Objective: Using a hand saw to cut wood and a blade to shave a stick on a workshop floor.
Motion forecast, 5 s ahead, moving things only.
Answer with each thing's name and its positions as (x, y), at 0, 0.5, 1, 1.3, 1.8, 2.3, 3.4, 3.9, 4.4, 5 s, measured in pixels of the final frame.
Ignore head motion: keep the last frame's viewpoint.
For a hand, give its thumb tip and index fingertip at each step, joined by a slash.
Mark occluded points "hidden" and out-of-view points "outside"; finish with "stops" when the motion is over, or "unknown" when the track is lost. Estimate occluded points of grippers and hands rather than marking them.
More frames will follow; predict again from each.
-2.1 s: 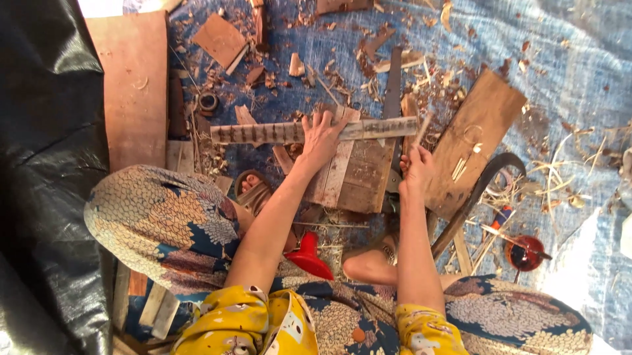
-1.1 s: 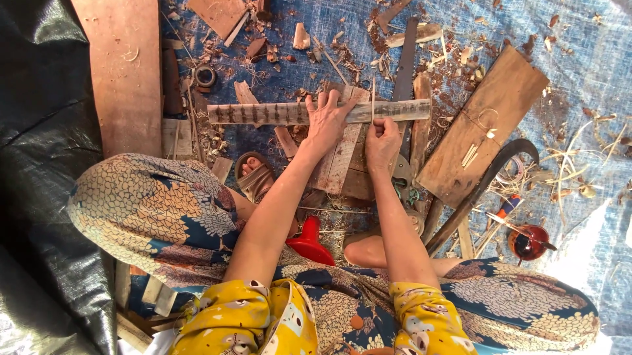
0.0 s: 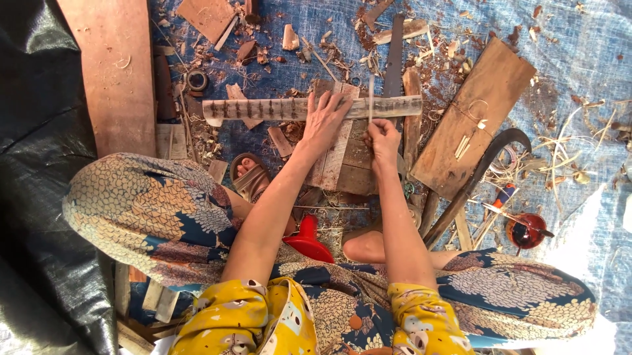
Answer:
long wooden bar with dark notches: (312, 108) (309, 102) (269, 115) (268, 108) stops
thin bamboo stick: (371, 104) (412, 117) (390, 119) (386, 120) (348, 100) (330, 95) (370, 99) (369, 107) stops
dark hooked billhook knife: (473, 178) (473, 178) (473, 178) (473, 178) (473, 178) (475, 180) (446, 144) (402, 156) (409, 150) (394, 158)
left hand: (332, 121)/(351, 103) (322, 109)/(310, 84) (280, 115)/(262, 106) (288, 99)/(273, 80) (341, 104)/(350, 102) (316, 103)/(315, 99) (354, 112)/(354, 110) (355, 112)/(350, 109) (351, 105)/(351, 107) (352, 108)/(350, 102)
right hand: (369, 125)/(370, 122) (403, 135)/(407, 134) (393, 137)/(395, 134) (392, 136)/(394, 133) (449, 145)/(454, 138) (457, 194)/(472, 198) (443, 180)/(454, 156) (402, 182)/(406, 163) (406, 179)/(410, 159) (394, 179)/(397, 159)

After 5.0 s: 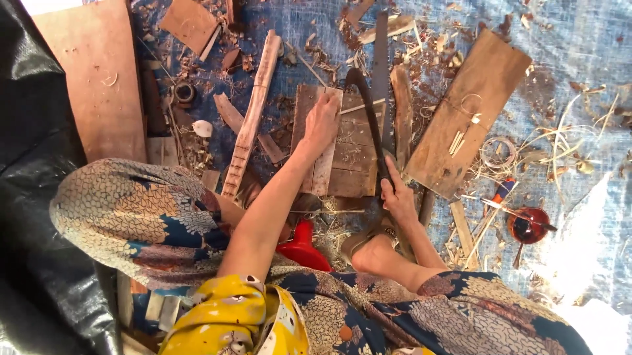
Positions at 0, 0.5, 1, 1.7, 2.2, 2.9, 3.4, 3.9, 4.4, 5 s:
thin bamboo stick: (357, 107) (359, 103) (361, 106) (354, 106) (365, 90) (427, 117) (421, 132) (413, 126) (417, 148) (422, 177)
dark hooked billhook knife: (381, 160) (384, 158) (401, 142) (384, 157) (421, 174) (437, 197) stops
left hand: (339, 112)/(336, 107) (334, 112)/(338, 107) (338, 113)/(342, 112) (337, 117)/(342, 106) (344, 107)/(344, 105) (377, 120)/(384, 118) (404, 128)/(391, 138) (399, 132)/(389, 145) (423, 166)/(388, 176) (424, 177)/(414, 182)
right hand: (385, 180)/(387, 160) (387, 179)/(390, 159) (397, 174)/(404, 151) (386, 180)/(390, 159) (413, 193)/(430, 182) (469, 134)/(476, 76) (443, 130)/(456, 146) (429, 121)/(446, 144) (426, 160)/(448, 182) (443, 179)/(428, 189)

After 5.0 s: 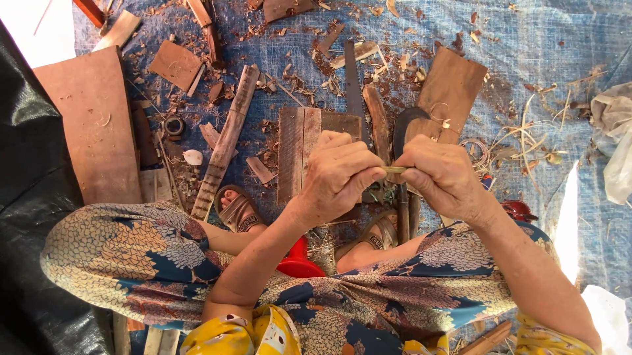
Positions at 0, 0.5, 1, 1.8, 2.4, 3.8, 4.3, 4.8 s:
thin bamboo stick: (385, 170) (384, 159) (382, 153) (391, 164) (386, 151) (381, 142) (347, 114) (346, 125)
left hand: (385, 168)/(380, 176) (376, 155)/(376, 159) (379, 151)/(378, 154) (388, 162)/(389, 163) (381, 151)/(394, 148) (383, 159)/(386, 156) (354, 128)/(355, 130) (350, 141)/(350, 139)
right hand: (404, 169)/(395, 182) (392, 155)/(395, 170) (391, 145)/(385, 160) (401, 156)/(405, 185) (406, 133)/(399, 167) (458, 98)/(448, 95) (472, 122)/(474, 117) (374, 116)/(371, 110)

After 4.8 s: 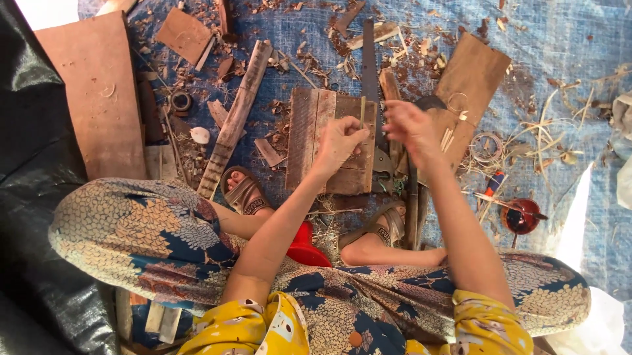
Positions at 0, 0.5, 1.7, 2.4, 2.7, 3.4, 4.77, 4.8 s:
long wooden bar with dark notches: (235, 119) (232, 119) (325, 102) (320, 118) (318, 118) (314, 117) (317, 114) (319, 114)
thin bamboo stick: (362, 116) (383, 103) (406, 130) (375, 113) (367, 112) (365, 113) (366, 119) (367, 119)
left hand: (365, 134)/(366, 131) (259, 106)/(248, 98) (309, 122)/(315, 97) (312, 133)/(323, 107) (311, 133)/(322, 107) (342, 123)/(365, 108) (372, 101)/(362, 106) (373, 101)/(363, 108)
right hand: (394, 109)/(390, 101) (388, 105)/(388, 110) (402, 138)/(404, 131) (376, 125)/(378, 119) (367, 123)/(369, 118) (365, 125)/(365, 122) (367, 128)/(367, 128) (367, 128)/(367, 129)

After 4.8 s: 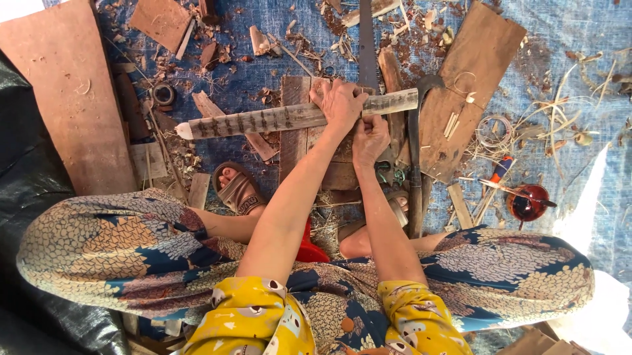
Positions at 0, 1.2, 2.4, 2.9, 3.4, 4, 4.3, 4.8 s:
long wooden bar with dark notches: (304, 115) (302, 111) (302, 101) (301, 103) stops
left hand: (367, 91)/(357, 98) (364, 84)/(356, 90) (351, 113)/(354, 92) (350, 114)/(353, 92) (350, 114)/(352, 93) (351, 113)/(353, 92) (351, 113)/(353, 93) (343, 114)/(364, 94)

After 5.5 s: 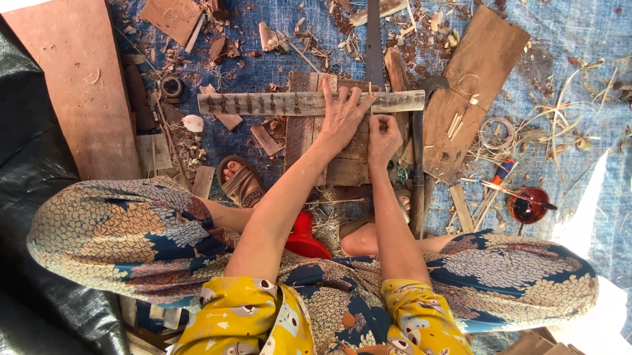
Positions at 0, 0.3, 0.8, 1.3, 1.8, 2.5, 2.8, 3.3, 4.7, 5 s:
thin bamboo stick: (370, 99) (371, 99) (371, 99) (385, 101) (379, 100) (372, 100) (371, 101) (372, 100) (372, 103) (355, 90)
dark hooked billhook knife: (418, 158) (418, 158) (418, 158) (418, 158) (418, 158) (418, 158) (418, 158) (418, 158) (418, 158) (416, 142)
left hand: (358, 108)/(371, 95) (360, 108)/(371, 95) (363, 110)/(372, 96) (350, 109)/(366, 95) (354, 109)/(367, 99) (356, 111)/(371, 98) (357, 112)/(369, 101) (356, 111)/(371, 99) (371, 111)/(376, 113) (353, 108)/(358, 110)
right hand: (374, 116)/(375, 119) (370, 117)/(373, 122) (371, 117)/(374, 122) (382, 114)/(382, 120) (376, 117)/(378, 122) (370, 118)/(374, 123) (369, 119)/(374, 123) (371, 119)/(374, 123) (382, 124)/(376, 130) (420, 131)/(430, 135)

